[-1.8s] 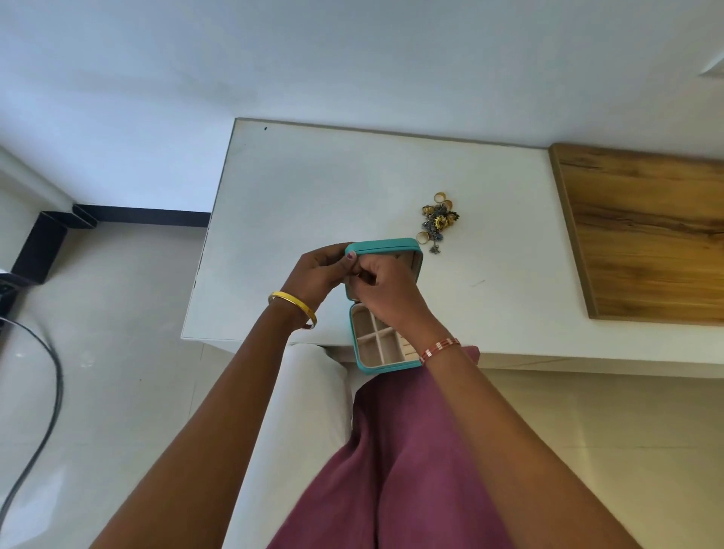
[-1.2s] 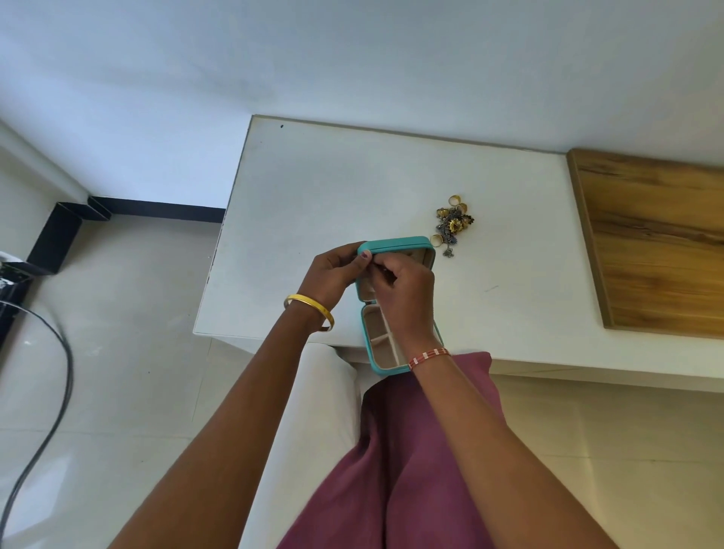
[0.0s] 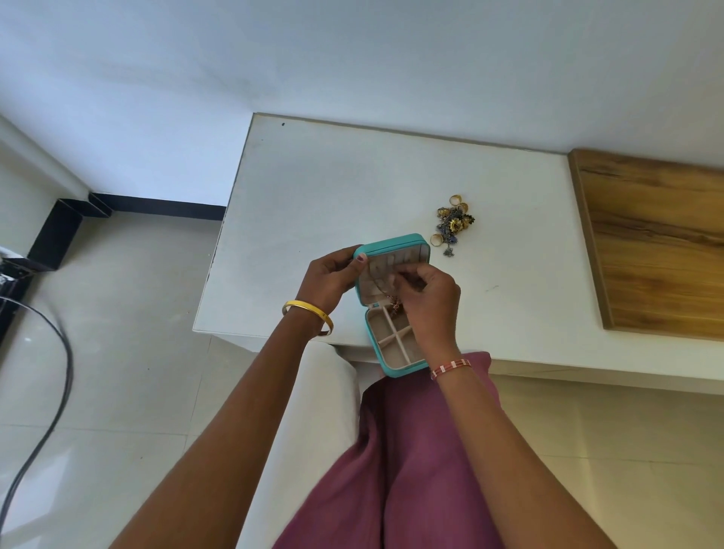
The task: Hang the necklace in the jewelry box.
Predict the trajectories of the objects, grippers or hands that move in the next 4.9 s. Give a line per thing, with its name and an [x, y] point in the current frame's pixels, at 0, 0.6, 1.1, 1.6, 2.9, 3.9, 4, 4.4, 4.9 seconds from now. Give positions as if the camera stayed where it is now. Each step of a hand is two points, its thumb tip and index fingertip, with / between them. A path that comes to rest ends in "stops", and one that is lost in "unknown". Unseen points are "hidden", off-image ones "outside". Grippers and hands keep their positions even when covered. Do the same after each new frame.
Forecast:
teal jewelry box: [397, 304] [398, 306] [397, 304] [397, 306] [398, 306] [367, 242] stops
thin gold pendant necklace: [386, 292] [384, 287] [381, 290] [383, 291] [359, 235] stops
left hand: [361, 257]/[364, 246] [361, 258]/[365, 249] [359, 285]/[361, 272] [358, 287]/[358, 272] [356, 294]/[354, 281] [332, 231]/[325, 219] [328, 238]/[318, 225] [311, 257]/[314, 250] [394, 269]/[406, 265]
right hand: [394, 274]/[397, 264] [402, 301]/[404, 293] [393, 296]/[393, 286] [394, 286]/[394, 279] [432, 303]/[435, 298] [395, 249]/[398, 244] [396, 251]/[402, 244] [406, 263]/[406, 253] [457, 269]/[456, 263]

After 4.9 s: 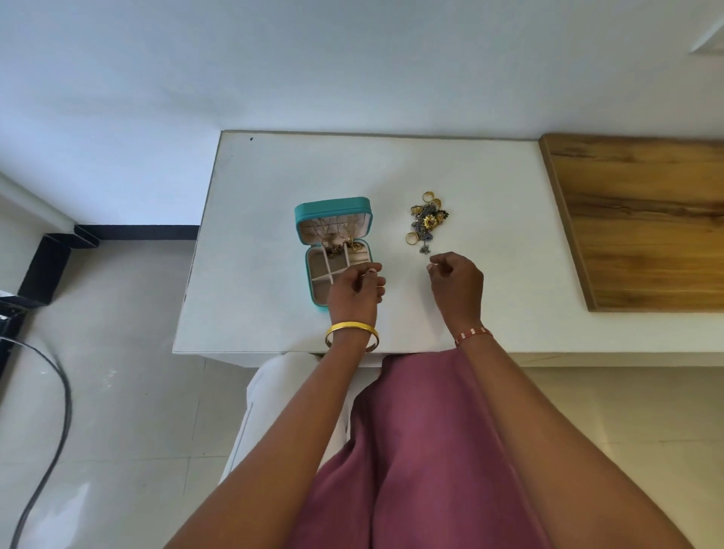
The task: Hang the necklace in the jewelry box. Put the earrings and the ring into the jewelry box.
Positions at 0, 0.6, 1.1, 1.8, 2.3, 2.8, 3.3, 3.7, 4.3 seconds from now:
teal jewelry box: [336, 250] [336, 250] [336, 250] [336, 250] [339, 267] [338, 261] [337, 247] stops
gold ring: [412, 238] [392, 262] [372, 286] [357, 300] [377, 292] [369, 280] [368, 281] [370, 283] [363, 266]
left hand: [367, 272]/[379, 267] [377, 269]/[388, 263] [362, 281]/[373, 280] [348, 299]/[340, 285] [320, 272]/[313, 266] [301, 248]/[306, 253] [299, 229]/[300, 226] [301, 228]/[305, 226] [301, 230]/[305, 231]
right hand: [433, 266]/[432, 260] [423, 272]/[418, 265] [378, 283]/[375, 284] [361, 298]/[357, 294] [382, 287]/[378, 284] [370, 280]/[368, 277] [369, 280]/[368, 279] [369, 281]/[368, 277] [367, 263]/[366, 256]

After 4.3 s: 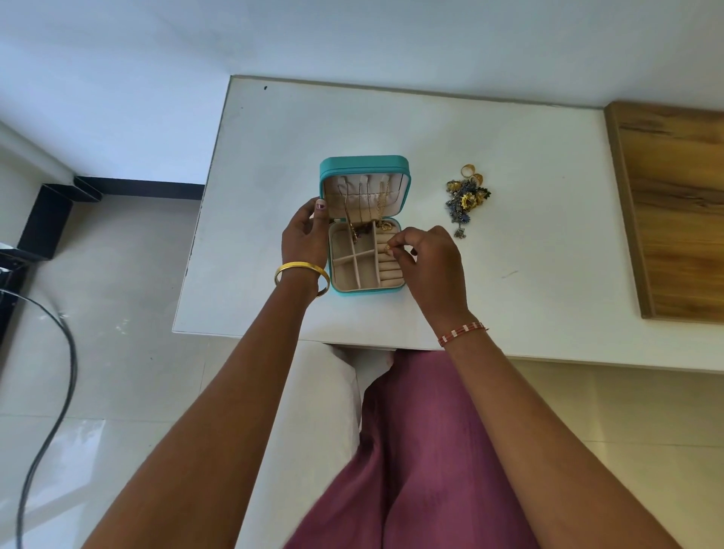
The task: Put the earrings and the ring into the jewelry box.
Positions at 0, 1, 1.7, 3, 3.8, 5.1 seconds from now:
gold ring: [468, 171] [468, 171] [468, 171] [469, 191] [453, 249] [392, 259]
bunch of silver dangling earrings: [458, 211] [458, 211] [459, 204] [445, 224] [433, 229] [433, 229]
right hand: [395, 246]/[393, 238] [405, 253]/[406, 244] [451, 222]/[457, 204] [461, 219]/[464, 189] [455, 247]/[458, 241] [399, 261]/[397, 261]

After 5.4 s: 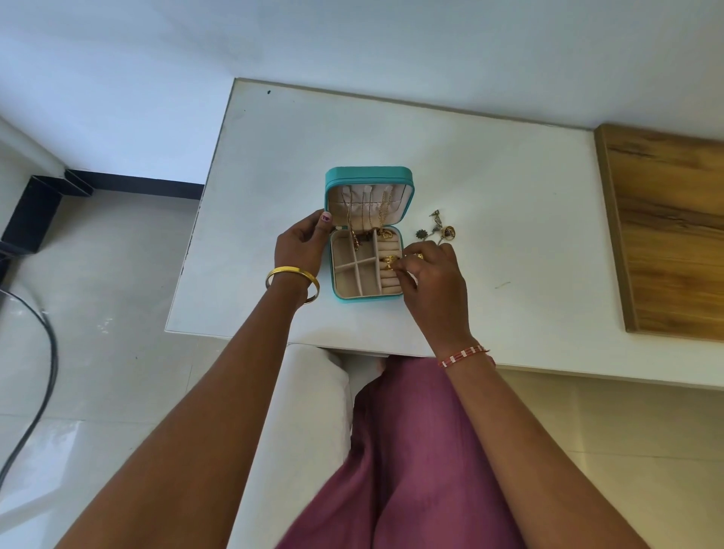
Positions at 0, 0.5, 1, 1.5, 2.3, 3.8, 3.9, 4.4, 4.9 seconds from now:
gold ring: hidden hidden [454, 274] [443, 271] [399, 269] [394, 276] stops
right hand: [398, 271]/[398, 266] [406, 282]/[394, 269] [451, 274]/[452, 258] [447, 269]/[444, 264] [409, 274]/[400, 264] [399, 281]/[399, 274] [398, 280]/[395, 272] [458, 236]/[463, 224] [450, 245]/[453, 235]

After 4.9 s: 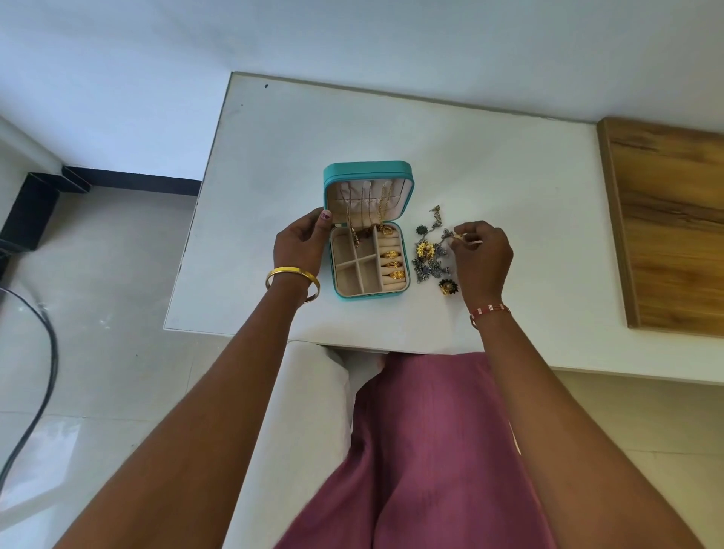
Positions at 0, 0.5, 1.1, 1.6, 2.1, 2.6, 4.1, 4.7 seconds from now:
gold ring: [458, 237] [405, 239] [386, 242] [388, 244] stops
gold flower earring: [448, 286] [448, 286] [448, 286] [448, 286] [448, 286] [450, 290] [391, 273] [372, 277]
right hand: [451, 240]/[454, 231] [403, 240]/[410, 232] [387, 251]/[393, 241] [394, 258]/[392, 247] [482, 271]/[473, 260] [448, 290]/[452, 280] [387, 279]/[390, 266] [421, 270]/[412, 257]

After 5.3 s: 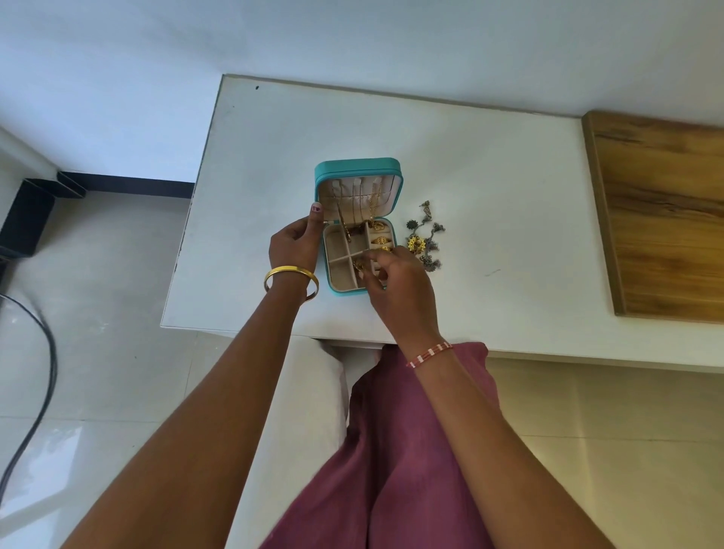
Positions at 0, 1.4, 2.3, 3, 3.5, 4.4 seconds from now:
gold flower earring: [415, 243] [413, 244] [421, 251] [383, 256] [363, 268] [363, 269]
right hand: [366, 267]/[366, 251] [416, 249]/[421, 234] [424, 247]/[425, 243] [385, 263]/[370, 251] [379, 272]/[364, 260] [381, 286]/[371, 271]

